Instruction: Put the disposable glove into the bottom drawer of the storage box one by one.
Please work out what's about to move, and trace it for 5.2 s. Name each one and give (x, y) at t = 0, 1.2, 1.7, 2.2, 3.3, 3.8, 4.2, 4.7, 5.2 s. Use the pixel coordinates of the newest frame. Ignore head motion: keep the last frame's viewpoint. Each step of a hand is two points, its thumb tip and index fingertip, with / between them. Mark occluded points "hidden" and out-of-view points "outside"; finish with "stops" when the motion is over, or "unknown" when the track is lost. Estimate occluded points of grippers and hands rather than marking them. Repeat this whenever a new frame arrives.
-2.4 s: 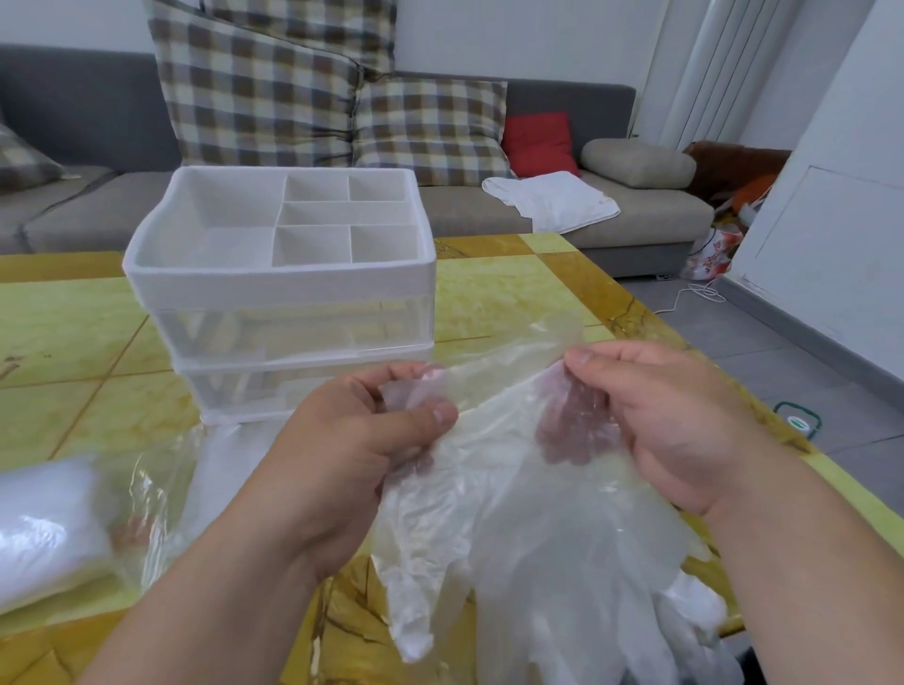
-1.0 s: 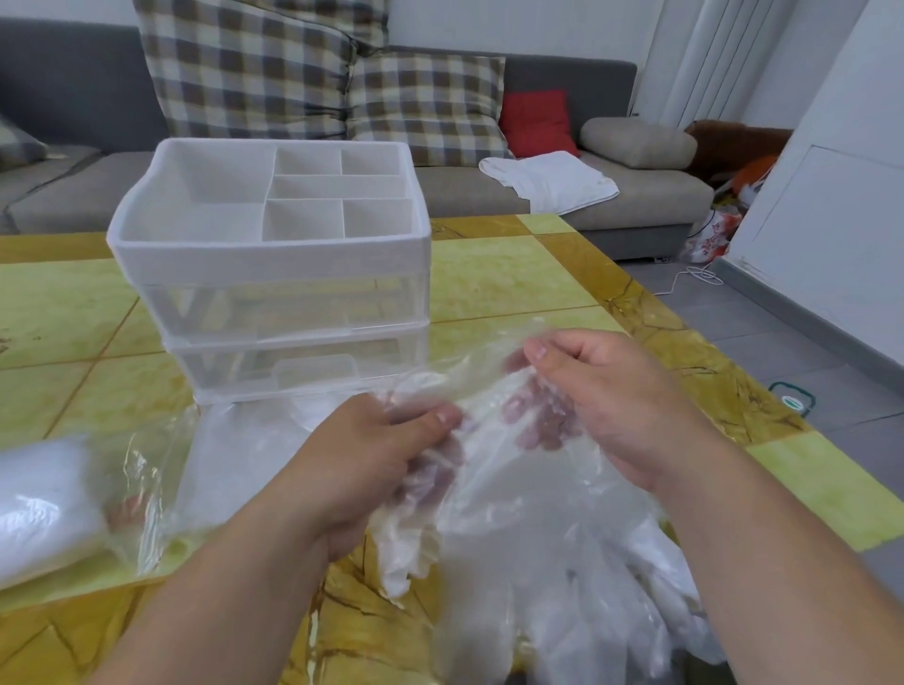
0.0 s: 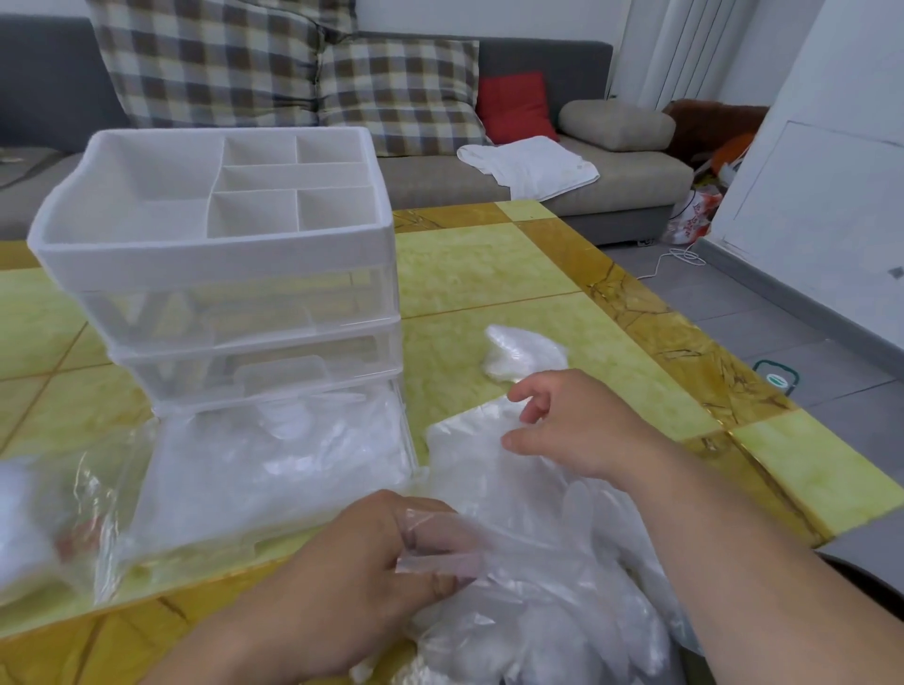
clear disposable glove: (530, 586) (527, 576) (504, 513) (490, 479) (488, 471) (479, 462) (483, 454) (471, 473) (474, 475)
left hand: (488, 561)/(508, 566) (487, 532)/(504, 550) (453, 440)/(465, 448) (418, 392)/(431, 439) (437, 414)/(461, 444) (422, 412)/(436, 409) (420, 427)/(450, 416) (413, 409)/(441, 408) (426, 401)/(436, 400)
right hand: (501, 440)/(504, 394) (509, 432)/(510, 432) (503, 371)/(511, 411) (528, 368)/(510, 325) (516, 357)/(529, 344) (525, 310)/(511, 319) (541, 311)/(521, 315) (505, 343)/(494, 341) (488, 356)/(478, 329)

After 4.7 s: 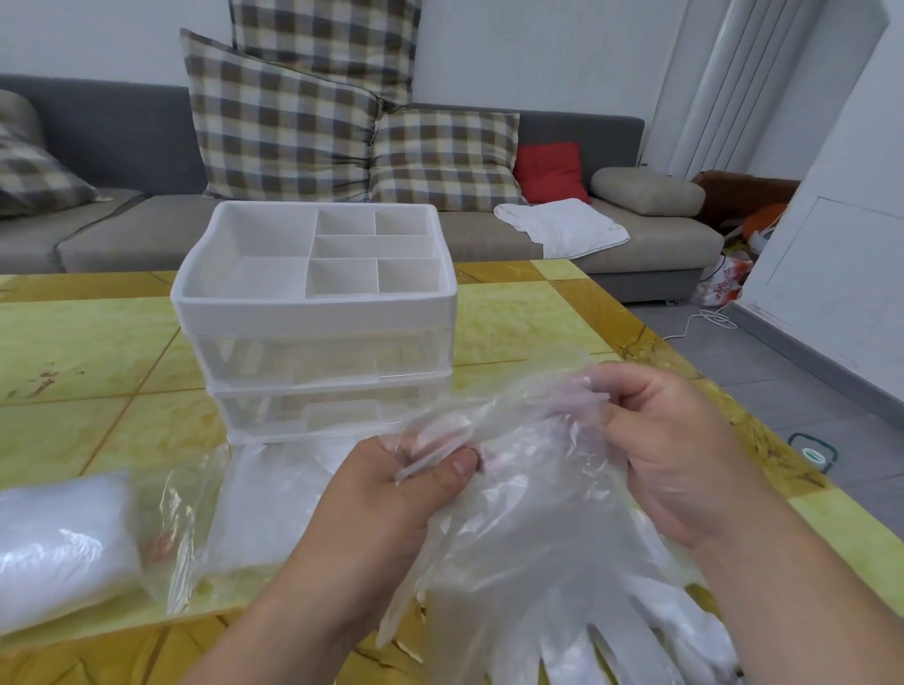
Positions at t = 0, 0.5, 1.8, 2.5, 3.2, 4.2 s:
clear disposable glove: (523, 523) (524, 524) (501, 507) (416, 472) (417, 528) (374, 496)
left hand: (474, 459)/(495, 460) (485, 453)/(492, 453) (337, 391)/(324, 356) (411, 388)/(462, 436) (369, 482)/(397, 462) (307, 456)/(316, 471)
right hand: (558, 407)/(546, 404) (539, 417)/(533, 393) (550, 454)/(560, 463) (468, 534)/(465, 548) (503, 448)/(484, 362) (444, 491)/(432, 446)

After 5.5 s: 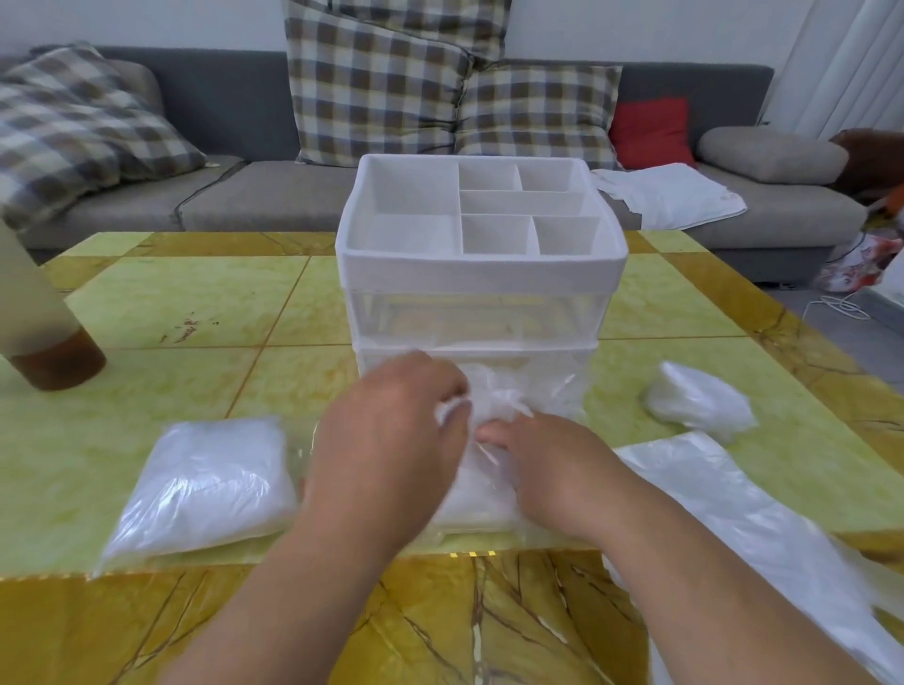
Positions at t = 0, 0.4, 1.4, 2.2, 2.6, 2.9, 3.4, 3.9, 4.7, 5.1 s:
clear disposable glove: (487, 417) (475, 422) (481, 451) (478, 466) (483, 471) (483, 467) (481, 456) (486, 448) hidden hidden
whitish disposable glove: (734, 530) (734, 530) (734, 530) (734, 530) (734, 530) (734, 530) (734, 530) (734, 530) (734, 530) (789, 582)
left hand: (460, 391)/(457, 385) (427, 444)/(449, 433) (432, 444)/(463, 426) (444, 455)/(487, 427) (432, 439)/(471, 441) (442, 447)/(480, 393) (455, 491)/(456, 401) (451, 491)/(457, 407) (674, 555)/(714, 553) (674, 571)/(704, 570)
right hand: (523, 468)/(462, 433) (507, 447)/(477, 432) (519, 472)/(478, 454) (496, 456)/(477, 454) (499, 465)/(484, 463) (511, 467)/(480, 447) (516, 471)/(486, 417) (486, 476)/(496, 500) (737, 472)/(746, 450) (732, 502)/(780, 494)

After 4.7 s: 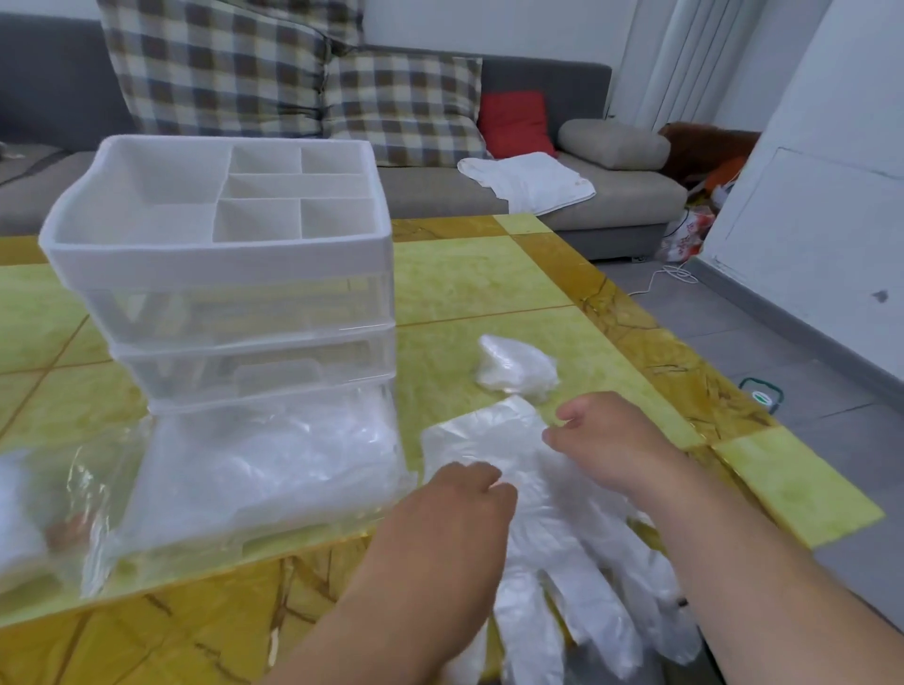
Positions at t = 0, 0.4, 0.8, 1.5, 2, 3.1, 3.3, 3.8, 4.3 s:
whitish disposable glove: (551, 516) (544, 519) (538, 489) (415, 442) (449, 503) (432, 496) (431, 503) (380, 423) (325, 421)
left hand: (473, 515)/(507, 505) (480, 528)/(508, 521) (510, 502)/(524, 463) (393, 421)/(416, 423) (399, 438)/(434, 443) (352, 442)/(370, 471) (403, 461)/(394, 453) (310, 424)/(326, 384) (248, 378)/(242, 390)
right hand: (540, 427)/(556, 406) (535, 455)/(564, 441) (542, 417)/(579, 421) (377, 505)/(369, 443) (447, 424)/(425, 375) (464, 420)/(464, 402) (457, 424)/(457, 408) (536, 324)/(516, 321) (470, 318)/(434, 363)

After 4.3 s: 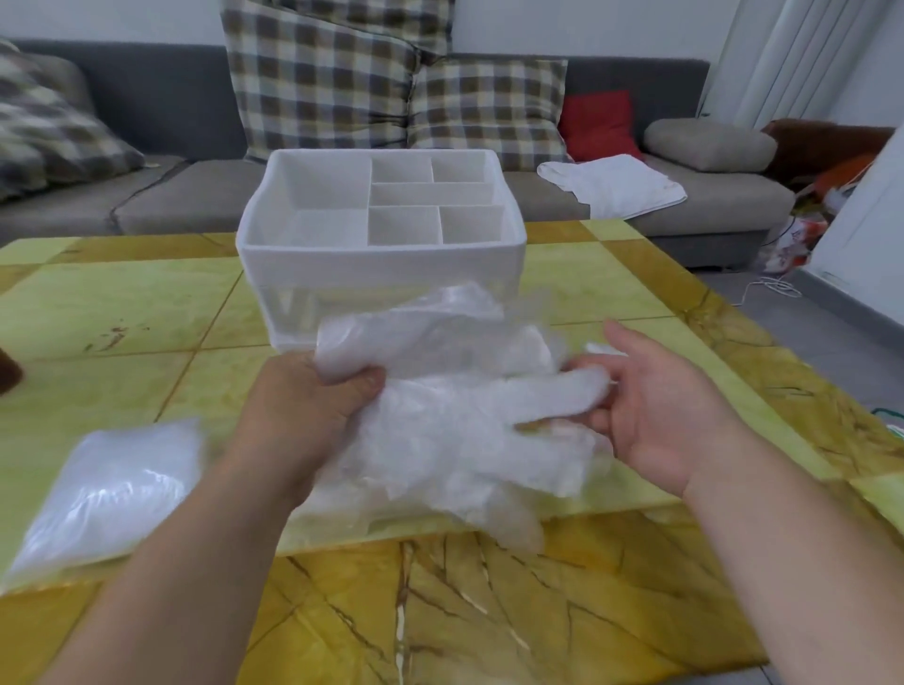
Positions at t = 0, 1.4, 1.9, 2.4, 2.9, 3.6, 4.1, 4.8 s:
whitish disposable glove: (452, 417) (405, 416) (409, 429) (410, 450) (416, 449) (418, 450) (413, 446) (409, 450)
left hand: (383, 371)/(379, 381) (382, 408)/(377, 420) (367, 446)/(407, 398) (387, 462)/(395, 418) (383, 469)/(409, 396) (373, 463)/(401, 395) (369, 461)/(399, 401) (333, 459)/(365, 460)
right hand: (595, 326)/(552, 368) (427, 472)/(388, 445) (461, 426)/(415, 418) (432, 442)/(414, 429) (435, 453)/(391, 396) (459, 450)/(445, 432) (465, 454)/(439, 460) (468, 461)/(447, 470)

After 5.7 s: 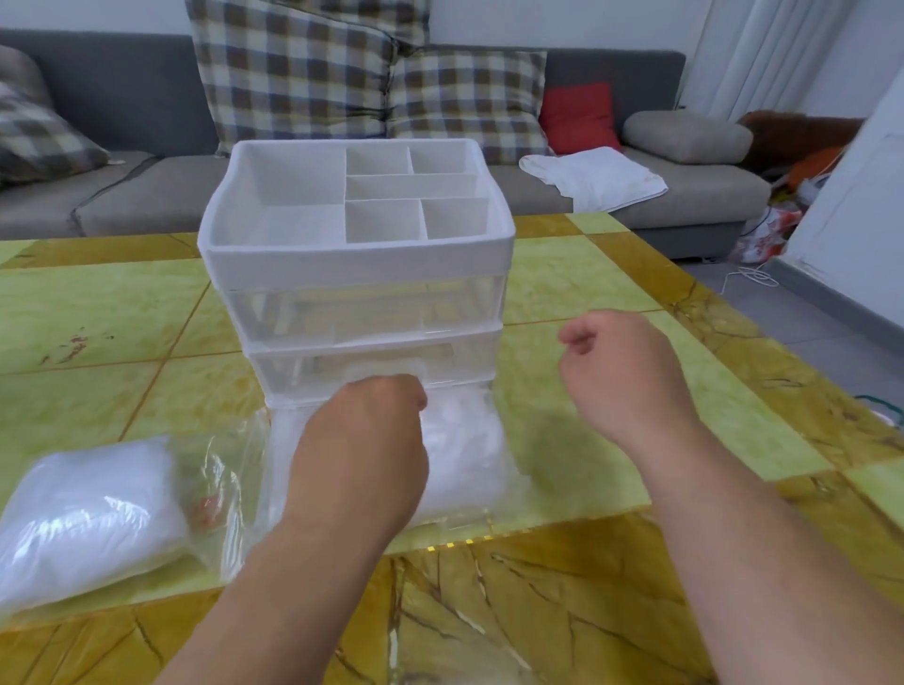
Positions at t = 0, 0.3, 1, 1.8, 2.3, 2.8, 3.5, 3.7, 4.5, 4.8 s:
crumpled bundle of plastic gloves: (586, 384) (580, 386) (642, 452) (683, 464) (664, 503) (713, 539) (615, 483) (616, 483) (673, 482) (683, 482)
left hand: (373, 423)/(419, 385) (471, 427)/(517, 386) (628, 476)/(633, 376) (659, 449)/(638, 403) (672, 462)/(636, 459) (641, 511)/(735, 478) (560, 535)/(571, 553) (587, 587)/(583, 518) (616, 551)/(638, 509) (654, 527)/(661, 473)
right hand: (584, 352)/(566, 334) (588, 411)/(570, 358) (638, 410)/(607, 408) (690, 394)/(654, 404) (645, 436)/(598, 420) (740, 483)/(631, 422) (695, 576)/(628, 484) (680, 534)/(647, 468) (743, 507)/(741, 489) (711, 463)/(730, 404)

